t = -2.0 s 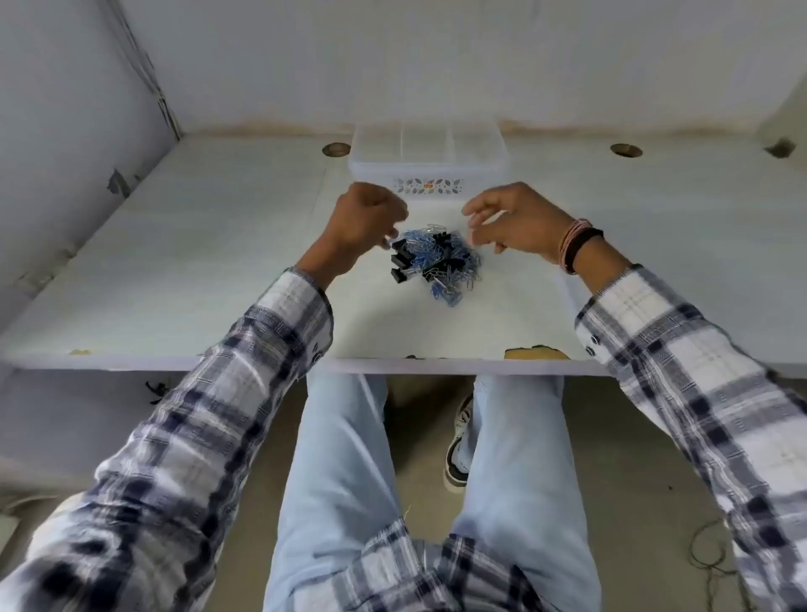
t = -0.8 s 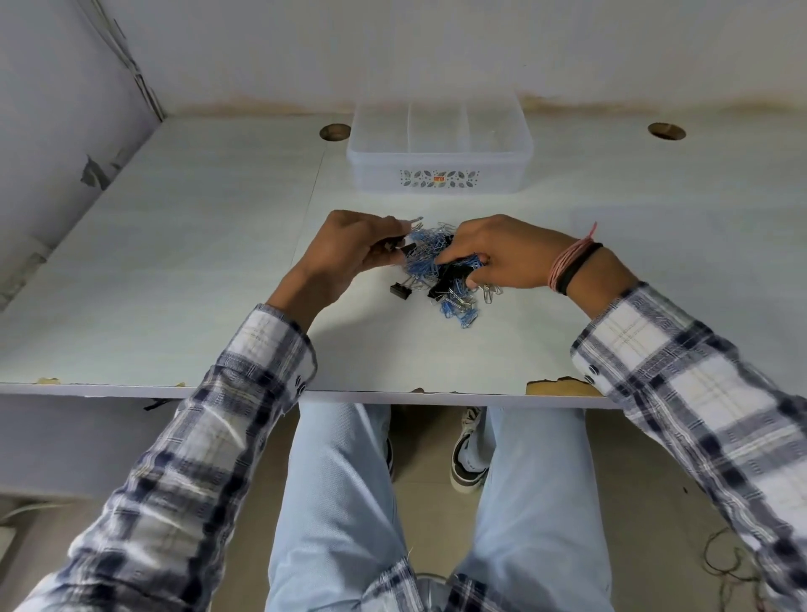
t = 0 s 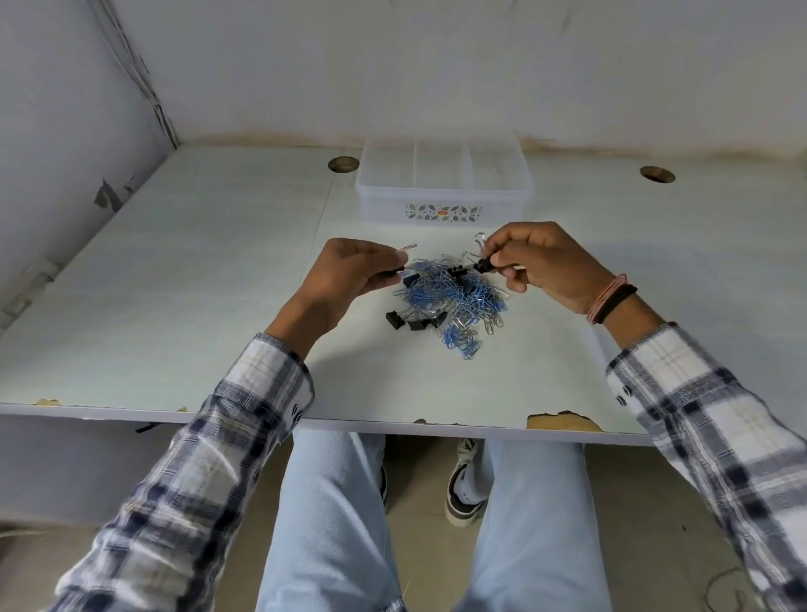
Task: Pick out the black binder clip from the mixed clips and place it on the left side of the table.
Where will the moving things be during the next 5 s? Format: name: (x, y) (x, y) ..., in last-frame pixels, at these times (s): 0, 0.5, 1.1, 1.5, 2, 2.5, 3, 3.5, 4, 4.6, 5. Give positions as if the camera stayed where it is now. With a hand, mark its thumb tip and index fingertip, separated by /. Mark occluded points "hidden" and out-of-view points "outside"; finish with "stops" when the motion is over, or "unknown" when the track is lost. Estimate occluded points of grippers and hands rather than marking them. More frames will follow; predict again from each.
black binder clip: (392, 269) (357, 258) (353, 271) stops
black binder clip: (485, 265) (533, 273) hidden hidden hidden hidden hidden hidden hidden hidden hidden
black binder clip: hidden hidden hidden hidden (471, 276) (500, 255) (499, 252) (500, 257) (508, 256) (528, 257) (530, 261)
left hand: (400, 259)/(404, 262) (367, 263)/(356, 266) (405, 282)/(426, 265) (407, 289)/(415, 263) (422, 275)/(423, 247) (405, 252)/(415, 255) (432, 246)/(438, 257) (455, 255)/(455, 262) (431, 279)/(421, 287) (484, 293)/(458, 285) (479, 281)/(449, 284)
right hand: (495, 259)/(485, 263) (538, 263)/(536, 268) (451, 267)/(472, 278) (475, 252)/(477, 260) (464, 292)/(449, 275) (471, 272)/(482, 271) (500, 267)/(491, 251) (490, 271)/(490, 255) (505, 268)/(509, 261) (524, 265)/(529, 266) (527, 264)/(534, 265)

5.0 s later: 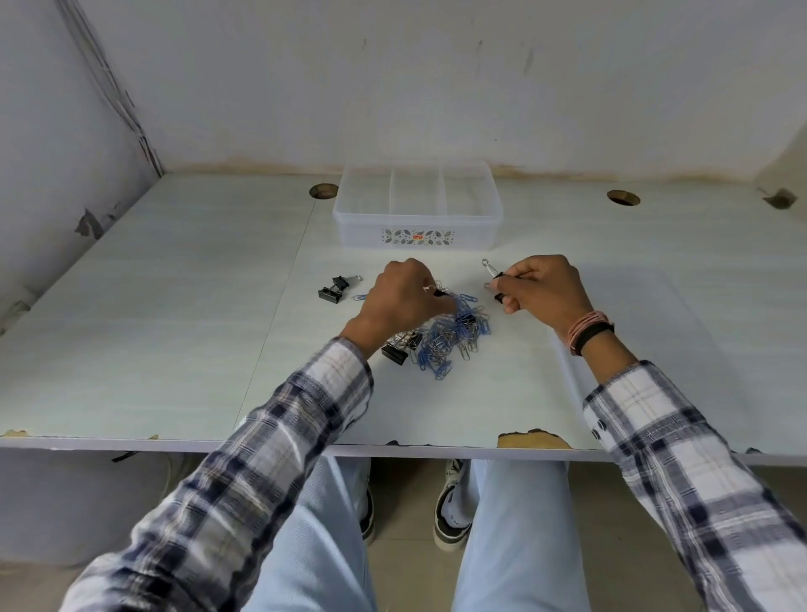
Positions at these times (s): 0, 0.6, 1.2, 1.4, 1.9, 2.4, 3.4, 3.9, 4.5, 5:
black binder clip: (499, 283) (487, 275) (474, 274) (472, 275) (480, 275) (512, 279) hidden hidden hidden hidden
black binder clip: (439, 293) (433, 269) (431, 265) (438, 260) (420, 260) (391, 269) (340, 284) stops
black binder clip: (395, 355) (395, 355) (395, 355) (395, 355) (395, 355) (395, 355) (388, 342) (384, 336) (390, 338) (392, 317)
black binder clip: hidden (466, 320) (466, 320) (466, 320) (466, 320) (466, 320) (463, 303) (462, 294) (453, 310) (451, 283)
left hand: (451, 303)/(423, 306) (438, 270)/(429, 278) (430, 267)/(430, 275) (440, 266)/(436, 256) (420, 259)/(416, 264) (332, 268)/(335, 276) (417, 355)/(389, 321) (404, 354)/(391, 319) (399, 353)/(390, 341) (408, 319)/(382, 335)
right hand: (496, 286)/(504, 287) (484, 284)/(489, 286) (469, 272)/(467, 276) (468, 265)/(462, 269) (475, 270)/(474, 275) (503, 287)/(512, 282) (450, 315)/(458, 316) (452, 302)/(466, 284) (444, 318)/(457, 308) (449, 273)/(448, 283)

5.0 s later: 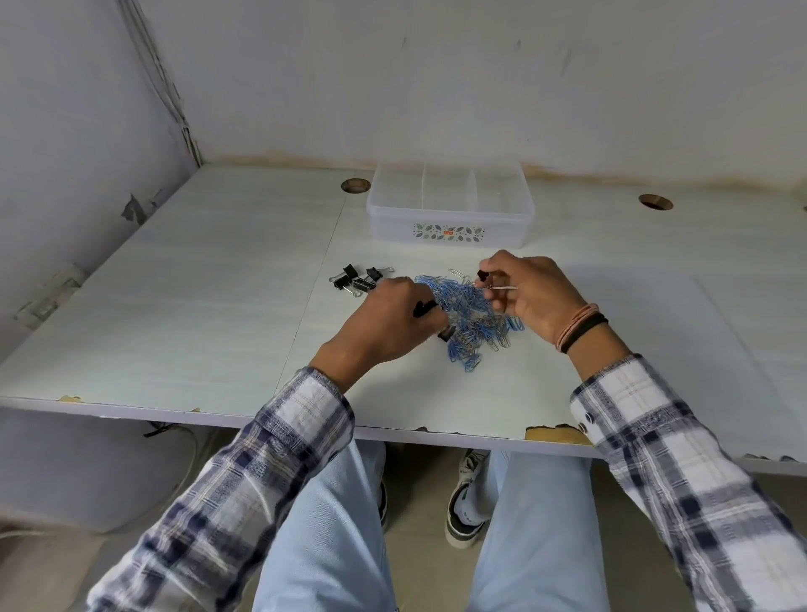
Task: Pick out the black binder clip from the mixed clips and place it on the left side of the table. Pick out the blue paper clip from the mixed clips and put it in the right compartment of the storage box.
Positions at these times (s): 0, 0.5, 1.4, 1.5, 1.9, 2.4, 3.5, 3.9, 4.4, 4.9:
black binder clip: (424, 308) (418, 302) (354, 272) (348, 269) hidden hidden hidden hidden hidden hidden
black binder clip: (446, 333) (446, 333) (541, 277) (549, 281) hidden hidden (557, 309) stops
bunch of blue and silver paper clips: (467, 317) (467, 317) (467, 317) (467, 317) (467, 317) (456, 313) (449, 310) (455, 299) (496, 185) (501, 193)
left hand: (440, 309)/(414, 324) (418, 287)/(414, 307) (341, 268)/(346, 271) (336, 271)/(340, 270) (391, 287)/(403, 266) (394, 302)/(398, 302) (424, 314)/(431, 303) (428, 293)/(435, 286) (465, 189)/(463, 182) (495, 188)/(493, 181)
right hand: (482, 267)/(480, 277) (459, 291)/(471, 305) (532, 275)/(563, 291) (537, 280)/(568, 291) (505, 283)/(505, 279) (473, 288)/(458, 269) (452, 320)/(450, 298) (474, 302)/(475, 289) (517, 186)/(513, 182) (508, 179)/(504, 181)

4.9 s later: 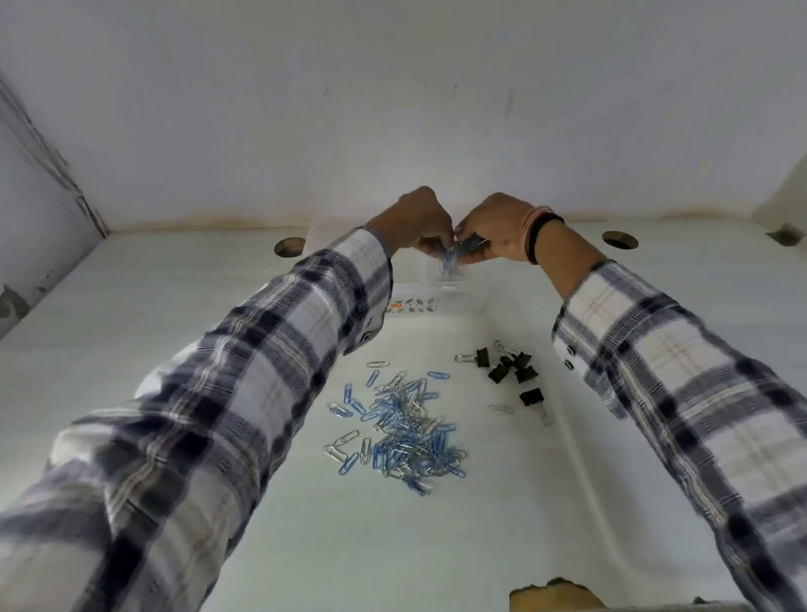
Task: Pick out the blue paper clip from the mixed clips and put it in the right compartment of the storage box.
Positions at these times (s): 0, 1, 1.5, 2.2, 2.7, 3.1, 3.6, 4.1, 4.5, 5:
bunch of blue and silver paper clips: (453, 256) (453, 291) stops
left hand: (446, 250)/(442, 243) (351, 407)/(366, 366) (369, 477)/(382, 380) (376, 419)/(377, 417) (398, 334)/(398, 325) (447, 246)/(441, 244) (419, 255)/(424, 253) (362, 440)/(402, 410) (377, 454)/(376, 380) (350, 414)/(350, 381)
right hand: (458, 241)/(455, 241) (470, 397)/(461, 391) (422, 483)/(431, 385) (420, 419)/(417, 405) (457, 335)/(448, 328) (468, 251)/(463, 247) (487, 268)/(471, 263) (449, 437)/(430, 418) (415, 461)/(421, 392) (385, 433)/(393, 406)

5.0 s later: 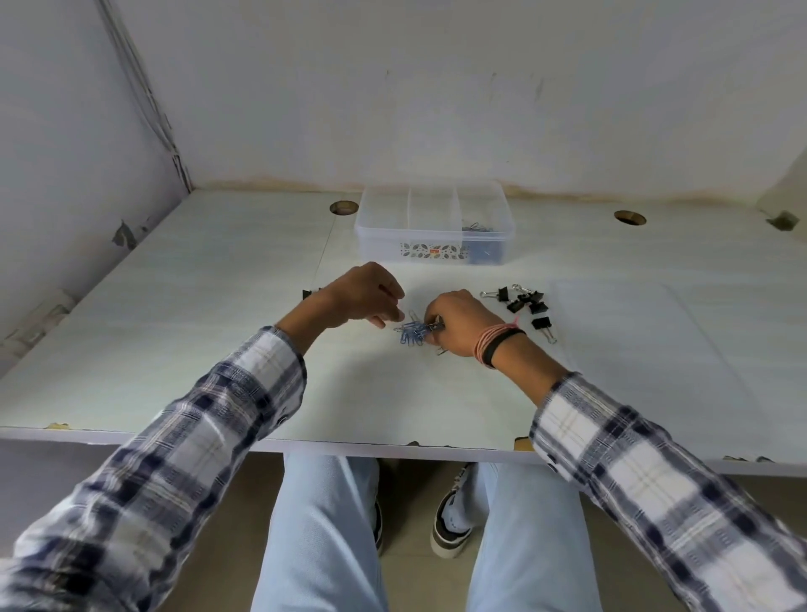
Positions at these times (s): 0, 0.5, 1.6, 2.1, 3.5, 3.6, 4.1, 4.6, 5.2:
left hand: (398, 319)/(398, 300) (465, 352)/(431, 326) (448, 280)/(438, 281) (485, 195)/(477, 195) (431, 350)/(434, 334) (429, 346)/(431, 338) (414, 334)/(416, 336) (392, 293)/(404, 297) (409, 346)/(397, 328)
right hand: (423, 339)/(429, 324) (463, 300)/(466, 299) (491, 267)/(494, 264) (496, 203)/(496, 199) (450, 360)/(447, 325) (449, 357)/(447, 329) (451, 349)/(449, 339) (425, 358)/(422, 350) (424, 351)/(421, 341)

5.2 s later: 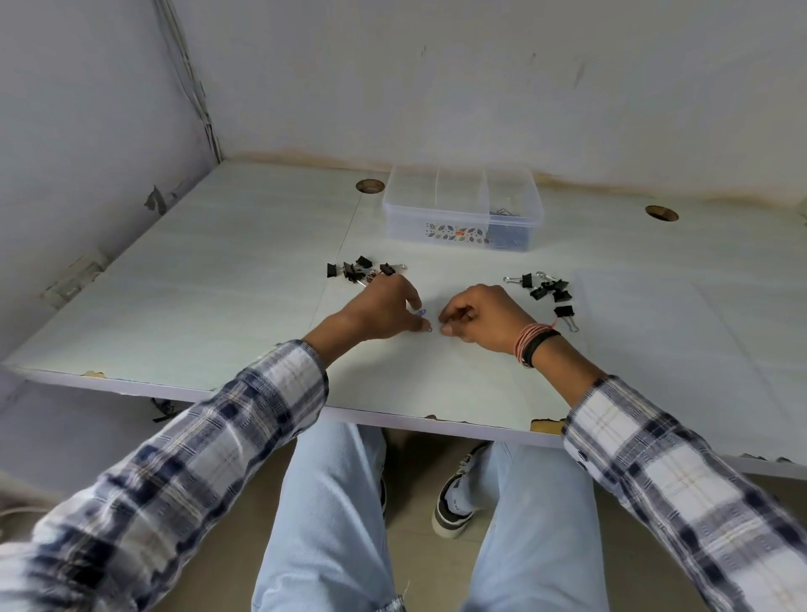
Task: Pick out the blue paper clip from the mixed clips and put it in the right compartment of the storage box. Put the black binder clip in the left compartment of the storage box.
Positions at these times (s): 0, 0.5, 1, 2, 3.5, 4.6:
left hand: (431, 324)/(419, 306) (425, 299)/(406, 311) (402, 259)/(396, 273) (417, 289)/(411, 301) (497, 172)/(497, 181) (403, 225)/(409, 241)
right hand: (445, 330)/(442, 320) (454, 320)/(450, 322) (458, 334)/(456, 328) (461, 320)/(465, 324) (547, 191)/(527, 198) (546, 270)/(546, 276)

